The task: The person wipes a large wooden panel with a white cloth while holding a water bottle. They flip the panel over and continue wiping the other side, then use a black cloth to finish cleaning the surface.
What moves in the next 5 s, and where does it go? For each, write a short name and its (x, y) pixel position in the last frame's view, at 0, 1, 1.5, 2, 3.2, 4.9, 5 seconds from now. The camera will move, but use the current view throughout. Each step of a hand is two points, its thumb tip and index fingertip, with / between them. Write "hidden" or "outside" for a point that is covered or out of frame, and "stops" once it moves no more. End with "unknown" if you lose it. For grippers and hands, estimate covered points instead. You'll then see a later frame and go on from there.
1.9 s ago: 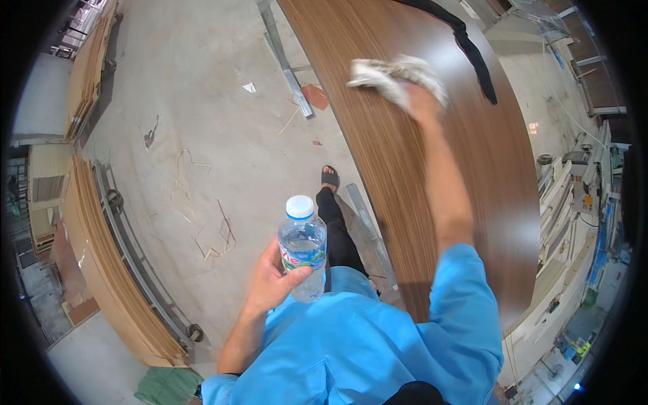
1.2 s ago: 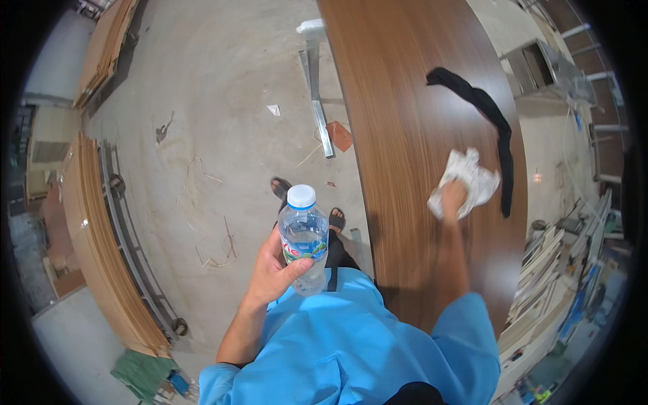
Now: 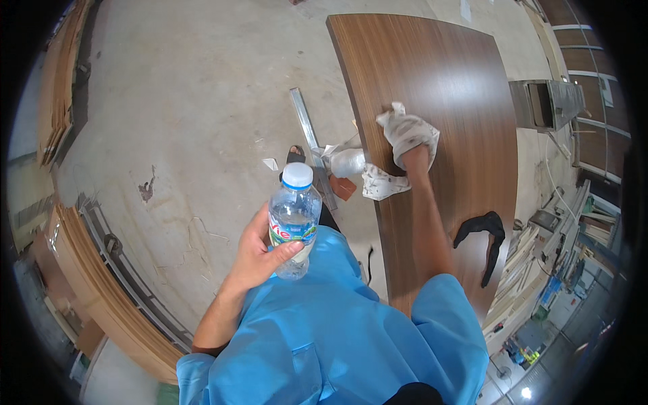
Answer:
clear plastic water bottle: (295, 221) (349, 166) (345, 177) (337, 165) (286, 133) stops
stained white cloth: (403, 145) (416, 131) (407, 112) (374, 101) (397, 90) (369, 89) (371, 93)
left hand: (303, 245)/(294, 202) (362, 149)/(361, 163) (356, 161)/(355, 170) (344, 165)/(343, 156) (284, 137)/(287, 120) stops
right hand: (394, 126)/(397, 119) (412, 149)/(417, 129) (395, 109)/(403, 100) (374, 108)/(373, 97) (394, 94)/(399, 83) (368, 82)/(360, 77) (367, 84)/(360, 79)

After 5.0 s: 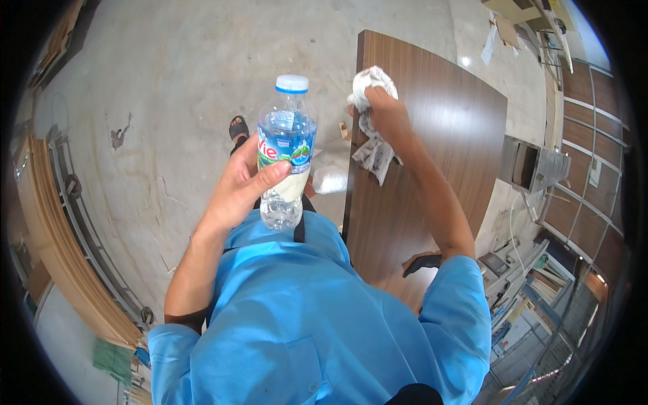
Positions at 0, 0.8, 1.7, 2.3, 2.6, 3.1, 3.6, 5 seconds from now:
clear plastic water bottle: (286, 152) (293, 146) (298, 143) (288, 122) (295, 106) (316, 93) (358, 92) (314, 100)
stained white cloth: (374, 112) (375, 117) (385, 96) (369, 95) (371, 58) (411, 90) (419, 134) (358, 38)
left hand: (286, 162)/(290, 136) (294, 157)/(296, 126) (303, 154)/(303, 124) (291, 130)/(291, 103) (297, 119)/(293, 87) (326, 88)/(327, 83) (369, 69)/(367, 87) (320, 106)/(321, 87)
right hand: (374, 102)/(368, 95) (369, 102)/(377, 91) (383, 96)/(389, 82) (376, 97)/(374, 82) (370, 64)/(372, 49) (421, 94)/(427, 88) (427, 139)/(434, 135) (368, 37)/(369, 33)

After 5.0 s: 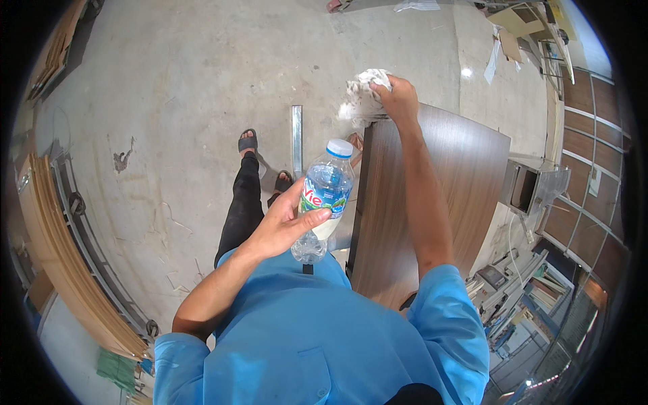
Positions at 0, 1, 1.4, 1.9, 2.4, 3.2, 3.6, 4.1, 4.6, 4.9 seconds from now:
clear plastic water bottle: (324, 200) (310, 203) (304, 209) (308, 212) (308, 201) (332, 155) outside (467, 25) (516, 65) (534, 81)
stained white cloth: (366, 95) (368, 89) (393, 127) (382, 140) (458, 189) (407, 137) (448, 215) (394, 239) (394, 196) (477, 147)
left hand: (330, 212)/(330, 180) (313, 218)/(314, 180) (306, 225)/(308, 186) (310, 231)/(313, 188) (312, 224)/(312, 178) (343, 183)/(326, 135) (355, 3)/outside (471, 24)/(461, 32) (518, 57)/(512, 71) (541, 75)/(530, 95)
right hand: (376, 96)/(377, 89) (382, 99)/(390, 92) (369, 154)/(379, 134) (362, 154)/(367, 130) (454, 190)/(465, 193) (385, 141)/(409, 126) (447, 208)/(455, 216) (395, 232)/(401, 248) (400, 186)/(393, 203) (480, 136)/(479, 154)

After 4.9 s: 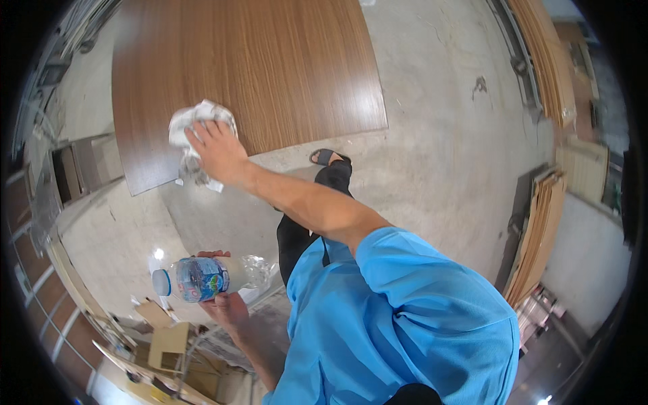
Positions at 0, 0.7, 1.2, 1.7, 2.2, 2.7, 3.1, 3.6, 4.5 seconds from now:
clear plastic water bottle: (211, 277) (174, 255) (183, 225) (189, 213) (183, 211) (138, 267) (133, 271) (126, 279) (164, 238)
stained white cloth: (202, 135) (241, 114) (325, 170) (347, 137) (371, 122) (288, 86) (277, 62) (168, 107) (211, 75)
left hand: (221, 295)/(191, 255) (184, 283)/(160, 221) (187, 261)/(163, 187) (195, 250)/(162, 171) (183, 241)/(166, 179) (126, 285)/(118, 253) (127, 284)/(125, 259) (128, 290)/(121, 269) (159, 233)/(165, 225)
right hand: (204, 151)/(196, 128) (231, 138)/(233, 109) (331, 162)/(336, 153) (349, 140)/(343, 133) (379, 115)/(377, 113) (279, 102)/(276, 91) (282, 70)/(283, 67) (181, 114)/(171, 103) (214, 86)/(215, 70)

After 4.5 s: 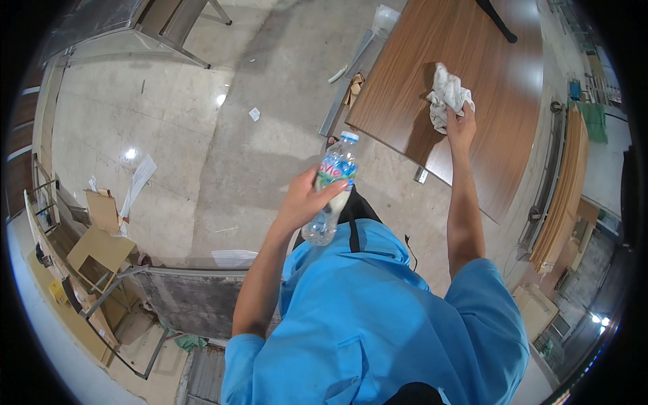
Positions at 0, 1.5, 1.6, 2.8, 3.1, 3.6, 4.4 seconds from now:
clear plastic water bottle: (331, 188) (306, 200) (302, 193) (280, 219) (273, 214) (274, 215) (263, 216)
stained white cloth: (449, 98) (367, 97) (369, 85) (372, 81) (366, 75) (358, 91) (402, 80)
left hand: (342, 181)/(336, 174) (311, 203)/(310, 183) (306, 198)/(306, 178) (283, 231)/(281, 198) (276, 226)/(275, 194) (274, 229)/(273, 192) (267, 227)/(263, 195)
right hand: (445, 108)/(453, 98) (376, 105)/(375, 91) (374, 98)/(374, 82) (376, 105)/(377, 87) (375, 96)/(373, 78) (370, 105)/(371, 90) (388, 102)/(395, 98)

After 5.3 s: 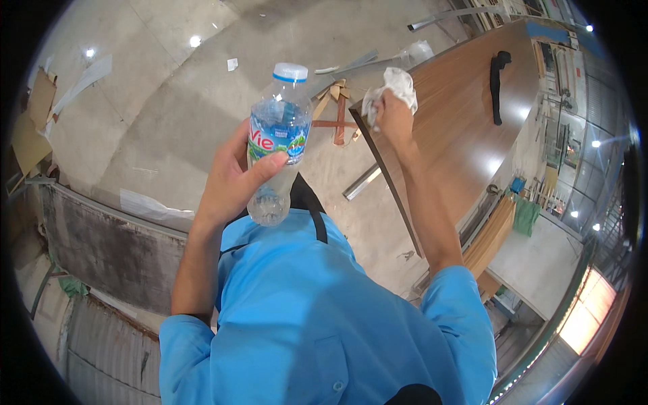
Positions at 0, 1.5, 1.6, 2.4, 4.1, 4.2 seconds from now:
clear plastic water bottle: (278, 144) (310, 155) (315, 155) (387, 99) (393, 13) (392, 11)
stained white cloth: (391, 95) (430, 90) (436, 93) (442, 125) (426, 82) (422, 87)
left hand: (287, 153)/(283, 120) (318, 166)/(313, 140) (324, 165)/(319, 142) (405, 89)/(388, 100) (399, 14)/(399, 19) (397, 12)/(397, 16)
right hand: (376, 100)/(383, 101) (402, 97)/(409, 100) (400, 99)/(408, 100) (412, 126)/(419, 125) (406, 79)/(418, 81) (405, 84)/(417, 85)

